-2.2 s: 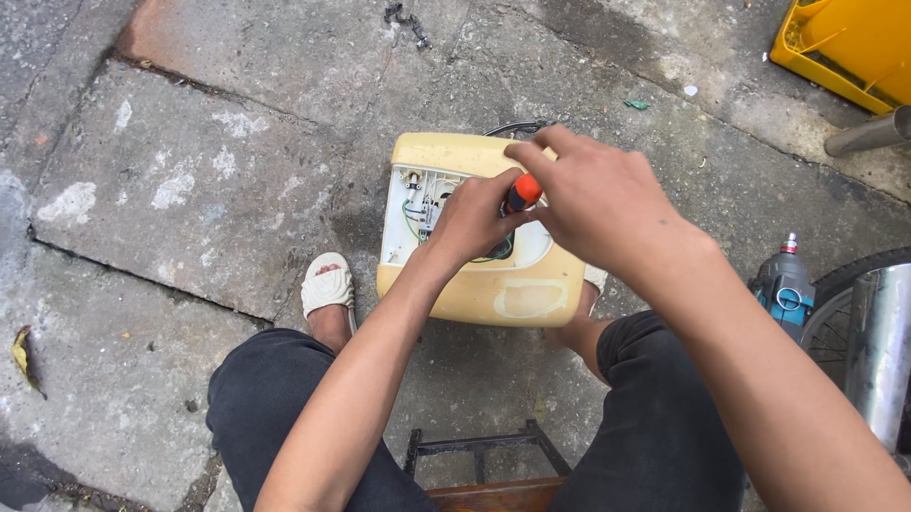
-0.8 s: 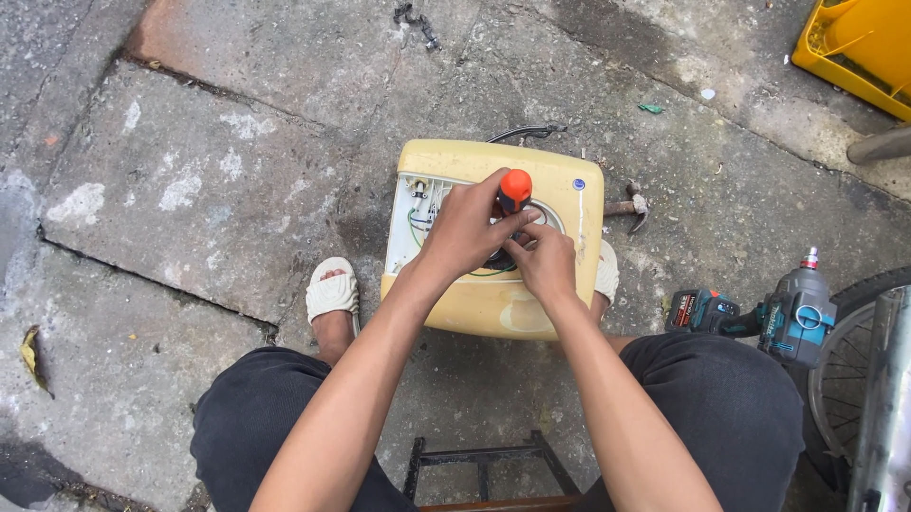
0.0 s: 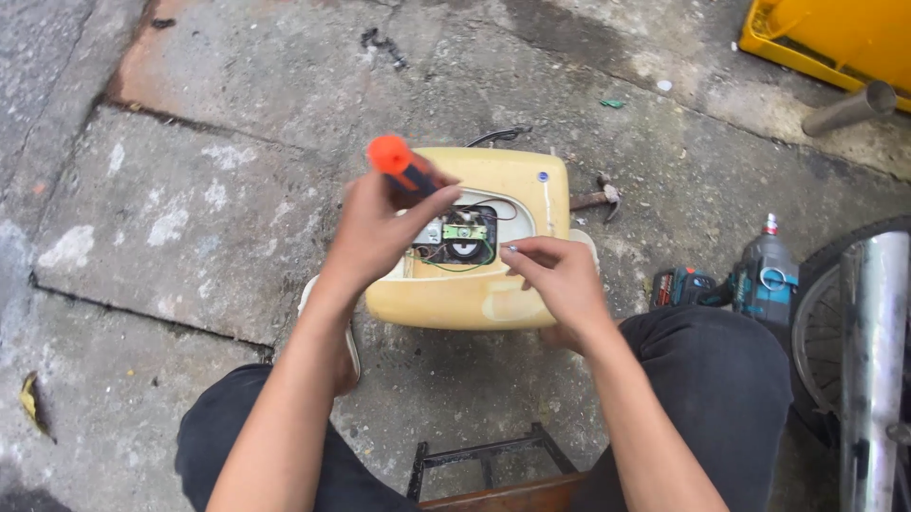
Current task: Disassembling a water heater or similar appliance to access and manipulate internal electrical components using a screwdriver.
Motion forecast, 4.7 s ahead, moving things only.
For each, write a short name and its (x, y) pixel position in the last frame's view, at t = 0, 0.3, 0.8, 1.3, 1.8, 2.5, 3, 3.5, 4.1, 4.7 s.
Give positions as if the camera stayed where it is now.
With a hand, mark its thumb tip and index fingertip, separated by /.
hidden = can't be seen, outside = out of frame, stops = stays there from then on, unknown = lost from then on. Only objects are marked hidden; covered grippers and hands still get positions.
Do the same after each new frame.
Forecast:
orange and blue screwdriver: (410, 176) (405, 225) (389, 295) (394, 287) (391, 179) (419, 181) (414, 184) (395, 209) (391, 217) hidden
small metal screw: (511, 247) (821, 378) hidden hidden hidden hidden hidden hidden hidden hidden
left hand: (458, 197)/(446, 180) (439, 238)/(432, 229) (389, 286)/(388, 283) (396, 269)/(388, 262) (428, 191)/(405, 170) (427, 204)/(427, 186) (413, 210)/(415, 197) (400, 222)/(402, 223) (397, 238)/(402, 229) (394, 251)/(394, 250)
right hand: (511, 258)/(511, 245) (801, 386)/(803, 379) (671, 425)/(669, 426) (723, 425)/(722, 420) (688, 132)/(685, 122) (399, 179)/(391, 161) (396, 194)/(393, 165) (384, 217)/(377, 190) (378, 232)/(378, 203) (365, 237)/(384, 228)

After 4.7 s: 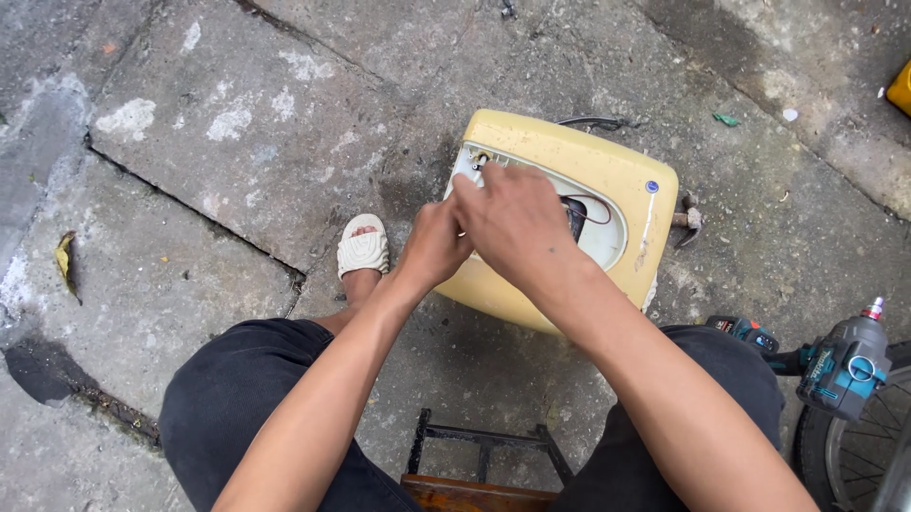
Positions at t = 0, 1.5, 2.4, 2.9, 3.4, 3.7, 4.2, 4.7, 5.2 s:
left hand: (473, 226)/(472, 225) (470, 217)/(454, 211) (475, 225)/(477, 212) (472, 225)/(477, 210) (474, 220)/(467, 206) (479, 227)/(466, 213) (475, 230)/(467, 221) (479, 231)/(479, 221) (479, 230)/(478, 229)
right hand: (454, 207)/(475, 201) (484, 214)/(495, 208) (499, 218)/(482, 210) (490, 219)/(479, 204) (486, 213)/(487, 206) (486, 235)/(483, 207) (492, 218)/(490, 213) (497, 225)/(491, 214) (502, 234)/(485, 215)

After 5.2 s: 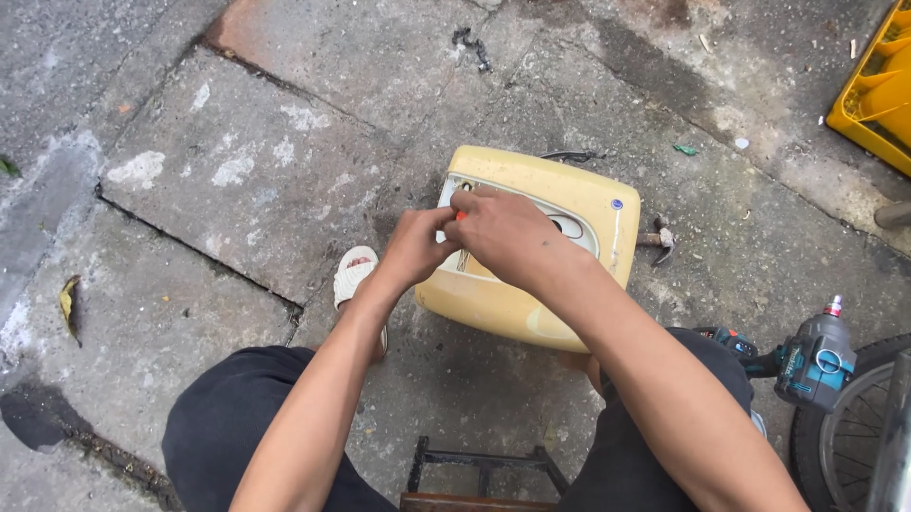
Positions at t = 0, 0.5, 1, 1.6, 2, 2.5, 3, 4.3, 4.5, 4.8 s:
orange and blue screwdriver: (460, 216) (458, 212) (459, 211) (455, 214) (453, 216) (451, 219) (457, 219) (438, 235) (445, 232) (444, 230)
left hand: (464, 244)/(463, 242) (464, 247)/(463, 230) (466, 246)/(467, 233) (467, 240)/(459, 234) (470, 240)/(461, 234) (463, 236)/(446, 228) (464, 240)/(458, 232) (460, 246)/(450, 231) (458, 250)/(446, 240) (460, 243)/(456, 231)
right hand: (483, 242)/(468, 226) (477, 234)/(470, 234) (474, 231)/(474, 234) (474, 239)/(463, 223) (464, 234)/(465, 226) (450, 230)/(480, 220) (462, 235)/(473, 213) (450, 240)/(445, 228) (438, 255)/(447, 226) (454, 246)/(449, 228)

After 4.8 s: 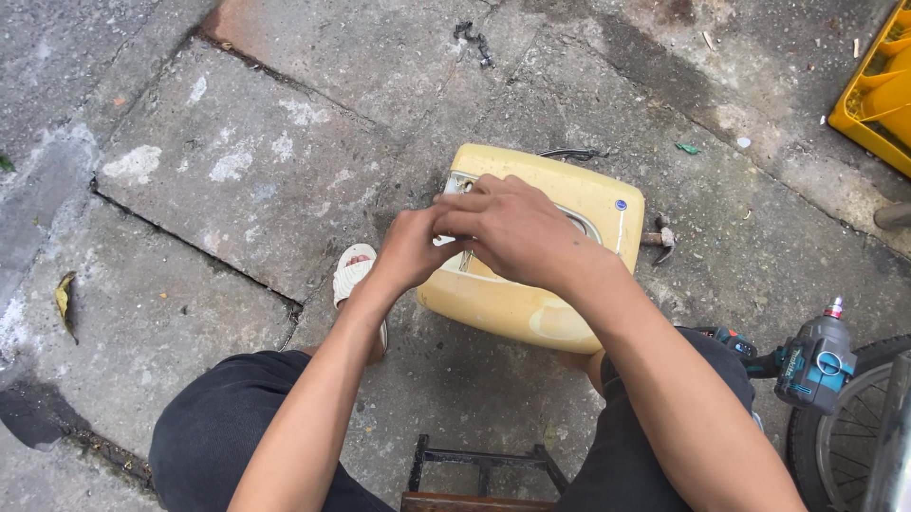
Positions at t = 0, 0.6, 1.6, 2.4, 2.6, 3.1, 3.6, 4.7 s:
orange and blue screwdriver: (450, 232) (449, 229) (430, 215) (447, 256) (450, 265) (467, 173) (485, 159) (487, 166)
small metal screw: hidden hidden hidden (713, 477) (692, 464) hidden hidden hidden
left hand: (466, 245)/(462, 233) (467, 247)/(450, 232) (457, 221)/(433, 221) (479, 264)/(456, 264) (477, 273)/(456, 259) (479, 191)/(474, 165) (485, 188)/(484, 166) (489, 199)/(504, 186)
right hand: (462, 249)/(456, 230) (452, 242)/(461, 210) (468, 248)/(473, 245) (710, 478)/(709, 471) (692, 469)/(691, 461) (860, 249)/(873, 244) (483, 166)/(473, 131) (462, 160)/(509, 160)

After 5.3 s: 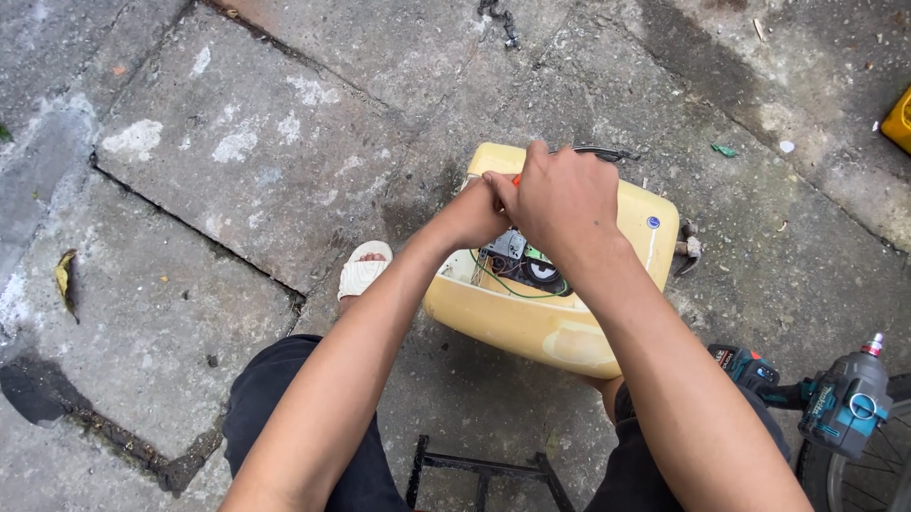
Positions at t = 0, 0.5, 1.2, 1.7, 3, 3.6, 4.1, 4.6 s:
orange and blue screwdriver: (515, 181) (519, 161) (503, 172) (515, 165) (511, 176) stops
left hand: (519, 211)/(522, 209) (511, 215)/(523, 194) (503, 205)/(508, 181) (513, 209)/(508, 191) (520, 210)/(510, 183) (514, 208)/(506, 190) (515, 212)/(509, 182) (511, 207)/(512, 189)
right hand: (490, 175)/(544, 172) (503, 191)/(509, 178) (503, 191)/(504, 178) (509, 194)/(520, 182) (508, 188)/(530, 174) (516, 194)/(539, 178) (509, 191)/(523, 173) (517, 195)/(513, 164)

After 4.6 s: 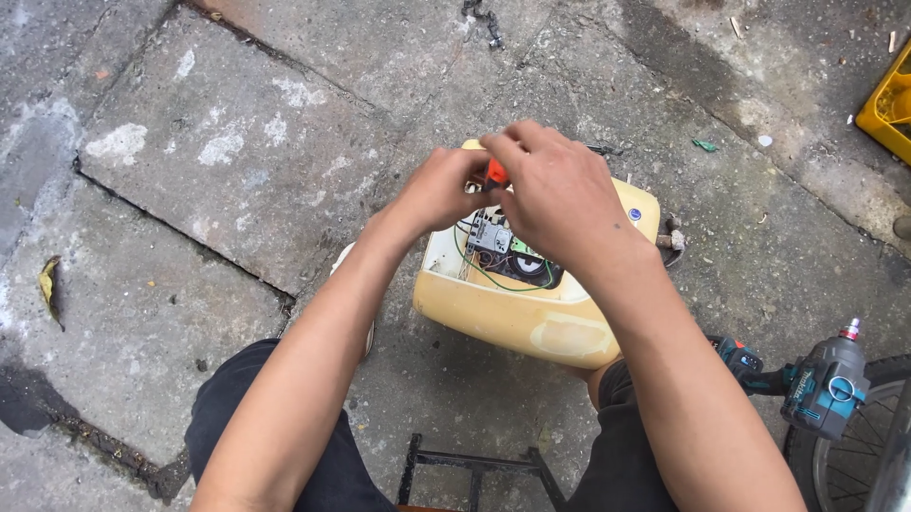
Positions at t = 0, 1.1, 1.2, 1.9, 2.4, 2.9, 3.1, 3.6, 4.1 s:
orange and blue screwdriver: (495, 174) (495, 161) (490, 167) (492, 166) (480, 151) (448, 115) (380, 78) (438, 204) (453, 220)
small metal screw: hidden hidden hidden hidden hidden hidden (616, 197) outside hidden
left hand: (496, 201)/(496, 183) (494, 193)/(484, 174) (501, 196)/(489, 169) (489, 188)/(494, 164) (488, 181)/(481, 164) (479, 142)/(473, 119) (442, 104)/(443, 95) (451, 202)/(446, 190) (479, 235)/(470, 225)
right hand: (500, 188)/(496, 157) (493, 179)/(506, 148) (494, 175)/(508, 155) (496, 185)/(488, 154) (511, 193)/(508, 170) (505, 197)/(510, 192) (632, 198)/(633, 193) (697, 510)/(696, 511) (680, 483)/(681, 465)

